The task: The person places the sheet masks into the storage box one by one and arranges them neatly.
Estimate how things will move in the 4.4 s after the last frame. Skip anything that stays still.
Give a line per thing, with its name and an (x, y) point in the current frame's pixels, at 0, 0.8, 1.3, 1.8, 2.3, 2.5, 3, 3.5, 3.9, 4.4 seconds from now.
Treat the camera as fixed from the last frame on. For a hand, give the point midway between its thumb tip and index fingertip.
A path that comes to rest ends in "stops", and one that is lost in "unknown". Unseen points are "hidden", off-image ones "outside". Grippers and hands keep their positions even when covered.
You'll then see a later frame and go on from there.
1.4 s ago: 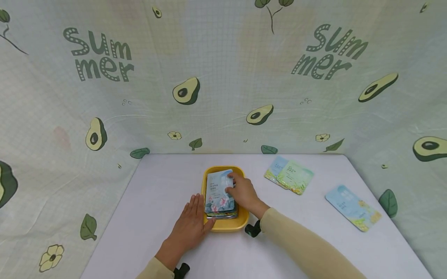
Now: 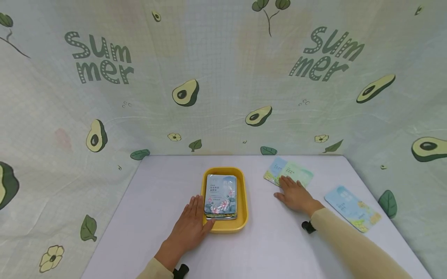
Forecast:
green sheet mask packet: (295, 177) (282, 191) (282, 193) (281, 193) (281, 191) (281, 188) (280, 189) (280, 190) (276, 185) (260, 180)
light blue sheet mask packet with yellow flowers: (277, 170) (265, 187) stops
right hand: (281, 188) (277, 203) (284, 189) (285, 190) (285, 186) (285, 182) (284, 180) (287, 184) (284, 176) (267, 171)

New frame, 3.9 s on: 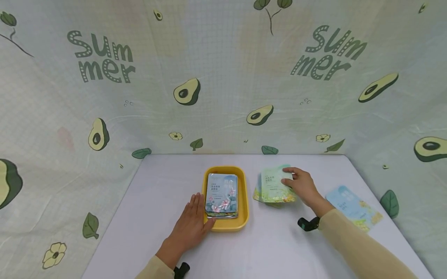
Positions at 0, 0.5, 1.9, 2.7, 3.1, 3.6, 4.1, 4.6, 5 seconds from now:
green sheet mask packet: (277, 184) (262, 179) (219, 191) (221, 193) stops
light blue sheet mask packet with yellow flowers: (258, 190) (258, 190) (258, 190) (258, 190) (258, 190) (258, 190) (271, 190) (276, 191) (276, 192)
right hand: (285, 176) (268, 170) (224, 183) (233, 184) (233, 185) (246, 178) (266, 186) (275, 192) (281, 186)

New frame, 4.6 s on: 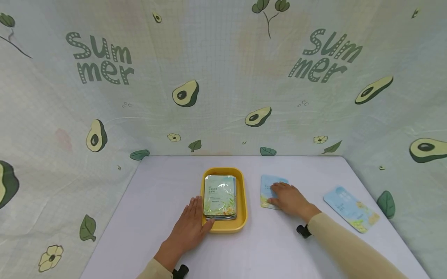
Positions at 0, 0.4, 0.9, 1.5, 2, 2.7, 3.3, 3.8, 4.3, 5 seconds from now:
light blue sheet mask packet with yellow flowers: (275, 191) (275, 193) (275, 192) (274, 189) (274, 187) (272, 188) (265, 179) (239, 181) (220, 188) (218, 191)
right hand: (273, 193) (279, 187) (278, 187) (279, 181) (280, 175) (280, 180) (274, 170) (246, 172) (226, 179) (224, 184)

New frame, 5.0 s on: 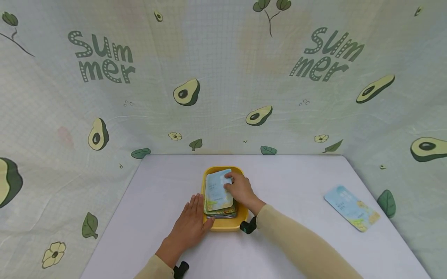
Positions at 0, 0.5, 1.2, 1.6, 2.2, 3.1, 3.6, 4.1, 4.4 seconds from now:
light blue sheet mask packet with yellow flowers: (351, 208) (351, 208) (351, 208) (351, 208) (352, 207) (290, 198) (282, 196) stops
right hand: (225, 183) (230, 183) (261, 174) (311, 185) (347, 208) (296, 207) (284, 192) stops

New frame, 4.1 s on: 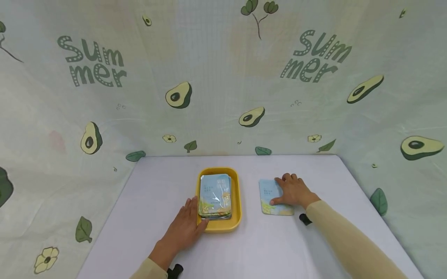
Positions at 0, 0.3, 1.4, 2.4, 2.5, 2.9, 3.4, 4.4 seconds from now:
light blue sheet mask packet with yellow flowers: (276, 197) (276, 196) (279, 191) (274, 190) (272, 189) (260, 180) (228, 185) hidden
right hand: (276, 193) (276, 192) (285, 179) (283, 180) (282, 178) (272, 170) (237, 174) unknown

